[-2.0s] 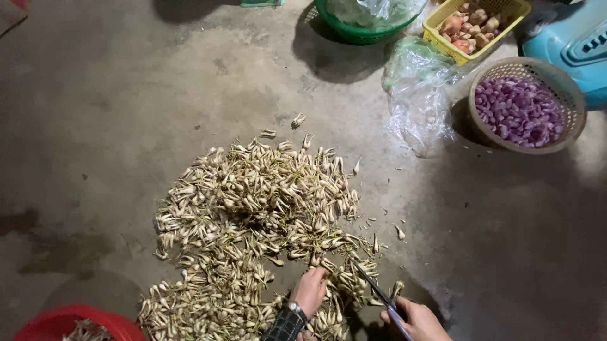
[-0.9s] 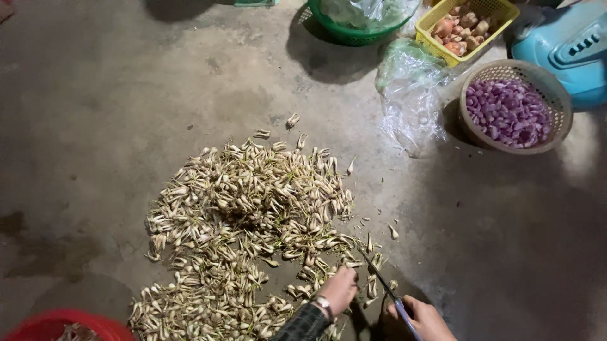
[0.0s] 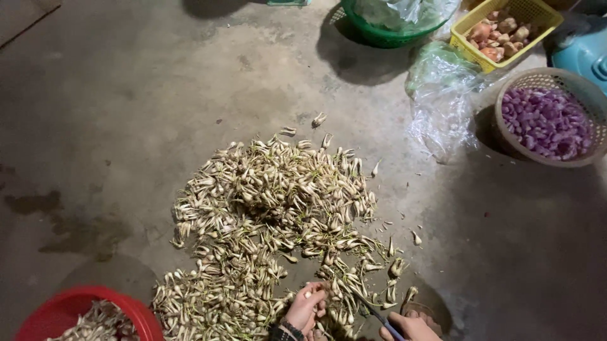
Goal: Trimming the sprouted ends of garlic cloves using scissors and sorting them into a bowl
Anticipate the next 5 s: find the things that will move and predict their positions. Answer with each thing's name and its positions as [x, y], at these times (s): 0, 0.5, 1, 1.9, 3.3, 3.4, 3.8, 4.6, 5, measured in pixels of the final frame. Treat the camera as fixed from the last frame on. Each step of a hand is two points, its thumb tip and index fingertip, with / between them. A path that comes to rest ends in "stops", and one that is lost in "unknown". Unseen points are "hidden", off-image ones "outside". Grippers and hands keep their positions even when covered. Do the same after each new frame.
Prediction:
scissors with purple handles: [378, 316] [376, 316] [371, 321] [364, 322] hidden hidden hidden [384, 313] [381, 315]
sprouted garlic clove: hidden hidden [295, 282] [315, 290] hidden hidden hidden hidden hidden
left hand: [323, 293]/[326, 284] [287, 288]/[290, 269] [298, 285]/[299, 278] [314, 299]/[315, 293] [237, 292]/[233, 280] [122, 328]/[113, 327] [284, 287]/[272, 255] [247, 286]/[245, 268] [293, 315]/[286, 305]
right hand: [384, 332]/[396, 330] [381, 333]/[391, 330] [376, 339]/[378, 327] [374, 336]/[384, 330] unknown

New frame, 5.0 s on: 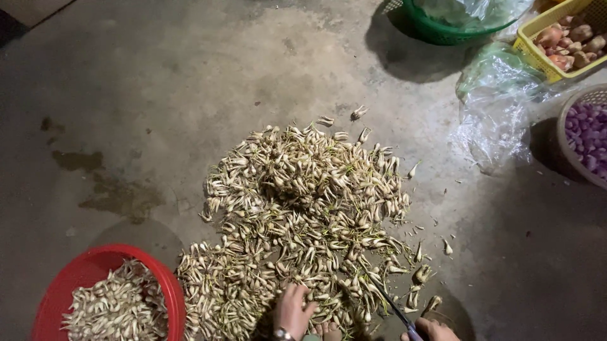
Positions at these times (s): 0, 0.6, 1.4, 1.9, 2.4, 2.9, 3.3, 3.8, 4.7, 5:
scissors with purple handles: [400, 315] [379, 322] [390, 312] [386, 317] [375, 317] [380, 320] [397, 322] [403, 315] [401, 317] [393, 320]
sprouted garlic clove: hidden hidden hidden [304, 255] [326, 279] [342, 290] hidden hidden hidden hidden
left hand: [312, 301]/[307, 290] [332, 304]/[337, 295] [290, 248]/[293, 240] [313, 256]/[306, 245] [332, 289]/[328, 280] [342, 299]/[341, 289] [300, 312]/[301, 309] [320, 283]/[318, 261] [317, 275]/[314, 270] [314, 284]/[310, 277]
right hand: [403, 337]/[416, 336] [399, 335]/[395, 326] [395, 335]/[406, 327] [393, 338]/[400, 328] [382, 338]/[392, 322] [386, 340]/[393, 337] [395, 339]/[409, 336] [403, 332]/[414, 336] [400, 334]/[414, 339] [403, 335]/[404, 339]

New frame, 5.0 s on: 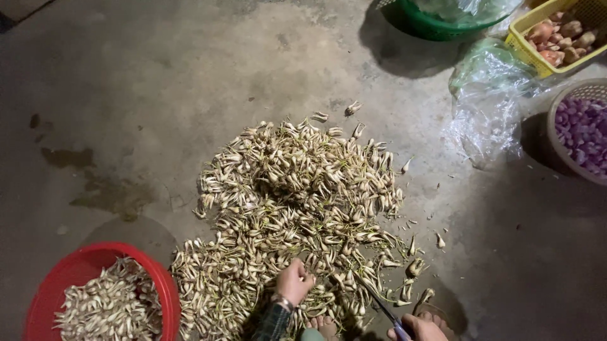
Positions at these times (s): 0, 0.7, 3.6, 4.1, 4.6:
scissors with purple handles: [388, 314] [369, 318] hidden hidden [356, 318]
left hand: [309, 279]/[305, 273] [329, 300]/[332, 297] [257, 270]/[257, 269] [258, 280]/[257, 262] [277, 302]/[281, 288]
right hand: [398, 328]/[399, 332] [375, 339]/[385, 332] unknown

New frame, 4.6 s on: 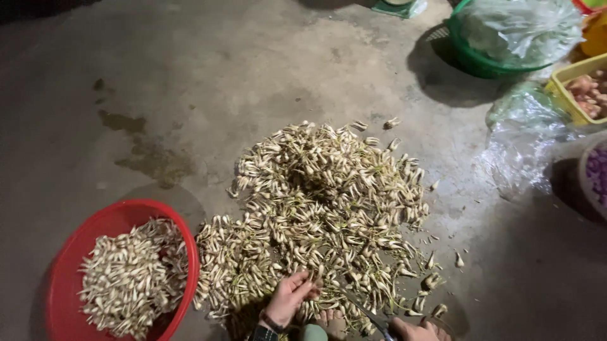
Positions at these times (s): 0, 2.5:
left hand: [311, 286]/[315, 274] [299, 290]/[307, 284]

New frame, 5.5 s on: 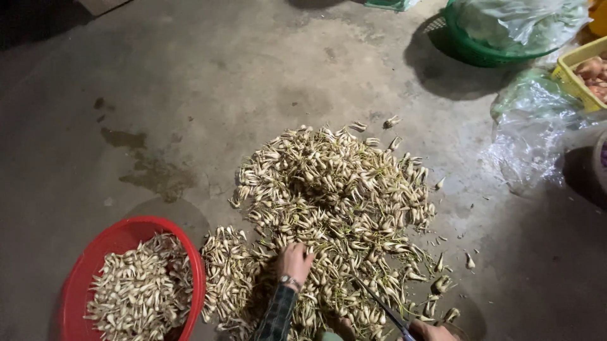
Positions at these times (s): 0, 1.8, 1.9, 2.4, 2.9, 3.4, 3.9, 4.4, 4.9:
scissors with purple handles: [392, 315] [406, 317] [408, 315] [414, 320] [412, 320] [409, 320] [382, 329] [388, 328] [395, 326]
left hand: [314, 256]/[305, 248] [315, 283]/[318, 262] [304, 265]/[303, 258] [263, 268]/[261, 243] [251, 268]/[258, 265] [301, 270]/[297, 267] [340, 315]/[345, 309] [333, 304]/[334, 291] [297, 265]/[291, 259]
right hand: [405, 338]/[411, 334] [411, 340]/[419, 332] [413, 336]/[422, 334] [416, 339]/[419, 334] outside outside outside/[404, 337] outside outside

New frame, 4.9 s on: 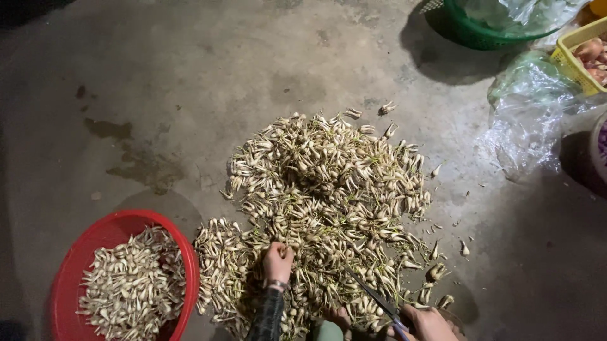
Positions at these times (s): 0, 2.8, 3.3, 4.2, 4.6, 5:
scissors with purple handles: [387, 309] [374, 316] [374, 315] [392, 303] [391, 307] [375, 316]
left hand: [291, 252]/[285, 246] [288, 282]/[290, 274] [331, 299]/[334, 290] [237, 282]/[223, 269] [248, 281]/[244, 270] [316, 294]/[318, 280]
right hand: [391, 331]/[405, 324] [382, 334]/[389, 322] [376, 336]/[392, 327] [395, 326]/[401, 309] [393, 330]/[397, 311] [382, 337]/[395, 325]

